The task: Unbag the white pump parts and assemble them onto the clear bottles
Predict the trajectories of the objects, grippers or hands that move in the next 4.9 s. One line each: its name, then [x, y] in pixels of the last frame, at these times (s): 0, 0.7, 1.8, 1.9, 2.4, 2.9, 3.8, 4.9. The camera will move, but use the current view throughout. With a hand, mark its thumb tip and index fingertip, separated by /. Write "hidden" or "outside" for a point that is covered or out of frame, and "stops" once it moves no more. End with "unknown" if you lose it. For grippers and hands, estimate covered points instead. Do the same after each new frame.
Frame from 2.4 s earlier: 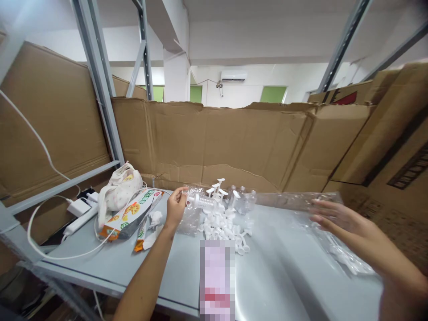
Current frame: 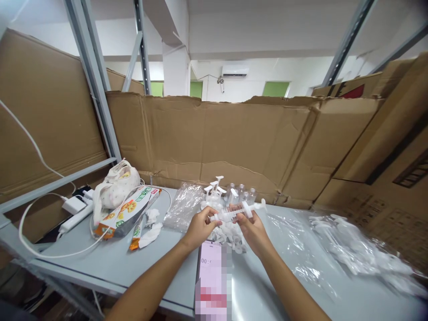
clear graduated bottle: [233, 215] [249, 209] [239, 230] [235, 228] [231, 230] [230, 221] [231, 217] [222, 211]
white pump plunger: [256, 207] [271, 200] [266, 211] [260, 210] [257, 212] [254, 210] [261, 205] [242, 203]
left hand: [222, 220]/[218, 217] [218, 227]/[219, 215] [231, 230]/[239, 234] [234, 237]/[234, 222] [233, 242]/[231, 220] [220, 228]/[229, 214] [224, 227]/[224, 209] [219, 222]/[213, 209]
right hand: [239, 212]/[239, 206] [254, 206]/[253, 199] [279, 200]/[264, 201] [269, 200]/[256, 202] [243, 211]/[246, 221] [244, 209]/[243, 213] [253, 204]/[255, 208] [243, 213]/[243, 213]

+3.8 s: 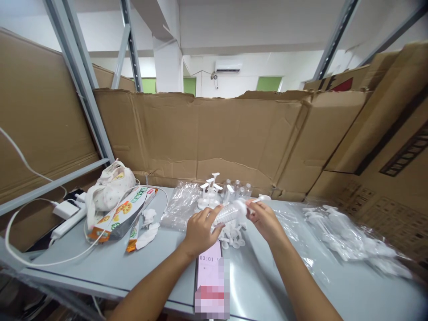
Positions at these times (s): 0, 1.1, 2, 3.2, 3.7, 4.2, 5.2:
clear graduated bottle: [227, 214] [218, 209] [226, 213] [253, 204] [251, 202] stops
white pump plunger: [257, 201] [238, 199] stops
clear plastic bag: [296, 241] [296, 241] [296, 241] [296, 241] [300, 245] [307, 253] [217, 183]
left hand: [221, 224]/[220, 206] [216, 219]/[209, 206] [223, 226]/[218, 208] [217, 222]/[221, 215] [218, 224]/[224, 219] [231, 240]/[232, 217] [213, 210]/[210, 215]
right hand: [249, 200]/[251, 203] [240, 208]/[240, 208] [234, 216]/[231, 198] [257, 208]/[259, 202] unknown

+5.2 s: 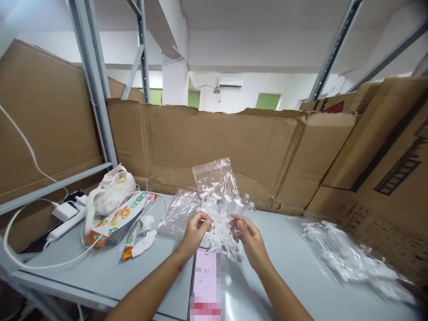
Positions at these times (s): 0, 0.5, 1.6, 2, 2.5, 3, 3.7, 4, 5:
clear plastic bag: [217, 192] [231, 207] [220, 248] [220, 204] [182, 194] [178, 213] [181, 216] [182, 218] [182, 212]
clear plastic bag: hidden hidden hidden hidden [349, 254] [339, 249] [335, 248] [334, 247] [210, 200]
left hand: [211, 219]/[209, 224] [204, 216]/[205, 219] [205, 211]/[204, 207] [213, 250]/[210, 255] [184, 206]/[184, 201] [174, 207]/[173, 191] [193, 210]/[194, 202] [193, 211]/[194, 203] [201, 202]/[201, 192]
right hand: [238, 221]/[232, 217] [247, 216]/[240, 209] [236, 221]/[230, 222] [248, 216]/[255, 219] [228, 255]/[222, 242] [323, 242]/[340, 239] unknown

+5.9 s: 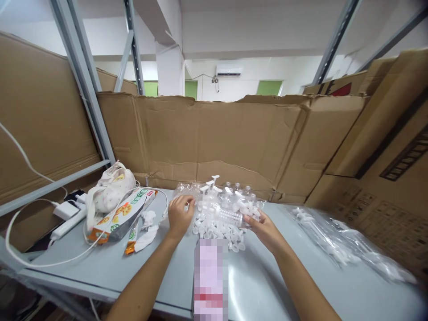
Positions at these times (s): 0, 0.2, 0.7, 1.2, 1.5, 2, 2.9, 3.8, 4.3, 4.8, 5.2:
clear plastic bag: [221, 210] [222, 209] [228, 210] [240, 217] [248, 209] [260, 201] [309, 201] [244, 212] [237, 247] [234, 253] [235, 219]
clear graduated bottle: [229, 217] [236, 213] [235, 216] [232, 224] [221, 213] [211, 210] [182, 207] [176, 205] stops
white pump plunger: [204, 210] [210, 206] [208, 210] [208, 222] [200, 211] [193, 208] [164, 216] [160, 217] stops
left hand: [192, 200]/[191, 200] [179, 193]/[176, 196] [196, 202]/[198, 196] [211, 232]/[218, 213] [201, 218]/[209, 208] [194, 214]/[200, 206] [163, 221]/[171, 212] [222, 234]/[219, 233] [211, 201]/[215, 209] [216, 208]/[212, 208] [219, 221]/[219, 217]
right hand: [247, 215]/[242, 205] [252, 211]/[248, 203] [251, 214]/[246, 203] [250, 218]/[243, 206] [268, 211]/[261, 202] [286, 206]/[280, 197] [332, 216]/[320, 197] [273, 207]/[268, 207] [246, 216]/[249, 223] [241, 213]/[244, 221] [253, 202]/[250, 205]

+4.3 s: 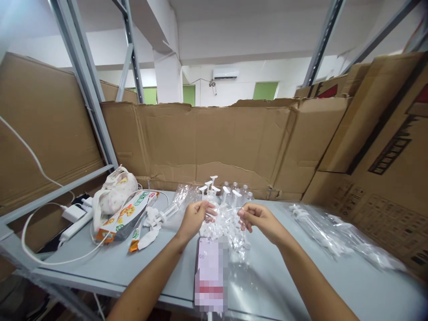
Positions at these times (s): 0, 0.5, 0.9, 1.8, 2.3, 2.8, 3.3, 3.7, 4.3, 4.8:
clear plastic bag: [227, 234] [226, 241] [229, 214] [236, 185] [227, 182] [227, 185] [233, 184] [228, 188] [182, 203] [180, 208]
clear graduated bottle: [177, 204] [177, 204] [177, 204] [177, 204] [177, 204] [177, 204] [177, 204] [178, 203] [160, 194] [165, 194]
white pump plunger: [161, 218] [161, 218] [161, 218] [161, 218] [161, 218] [161, 218] [161, 218] [160, 219] [154, 235] [152, 237]
left hand: [209, 199]/[213, 207] [214, 206]/[210, 207] [216, 218]/[218, 214] [212, 224]/[209, 198] [213, 212]/[212, 210] [209, 209]/[212, 211] [210, 211]/[212, 209] [190, 203]/[189, 196] [163, 198]/[158, 188] [169, 197]/[166, 192]
right hand: [240, 211]/[244, 218] [236, 209]/[239, 217] [248, 199]/[246, 202] [243, 205]/[239, 206] [227, 217]/[223, 209] [230, 215]/[224, 214] [239, 210]/[233, 205] [239, 209]/[235, 204] [194, 213]/[189, 208] [192, 216]/[188, 206]

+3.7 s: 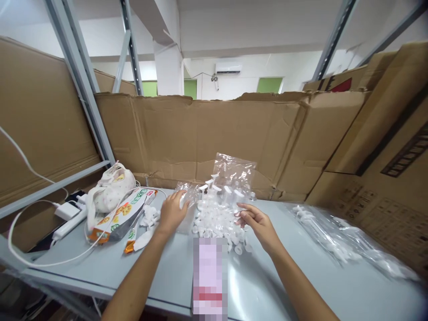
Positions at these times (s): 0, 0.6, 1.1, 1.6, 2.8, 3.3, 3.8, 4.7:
clear plastic bag: [231, 189] [179, 205] [177, 209] [180, 205] stops
clear graduated bottle: [177, 203] [158, 192] [163, 194] [200, 215] [230, 212] stops
white pump plunger: [157, 218] [150, 236] [148, 238] [176, 249] [252, 201] [249, 203] [251, 205] [253, 206]
left hand: [189, 203]/[188, 195] [161, 197]/[156, 186] [167, 197]/[164, 191] [194, 199]/[197, 208] [220, 223]/[217, 227] [212, 215]/[216, 237] [217, 223]/[217, 225] [218, 221]/[214, 215]
right hand: [241, 212]/[237, 205] [193, 214]/[188, 209] [191, 217]/[187, 206] [211, 213]/[200, 199] [224, 218]/[224, 217] [223, 218]/[222, 223] [223, 217]/[223, 221] [223, 216]/[222, 213]

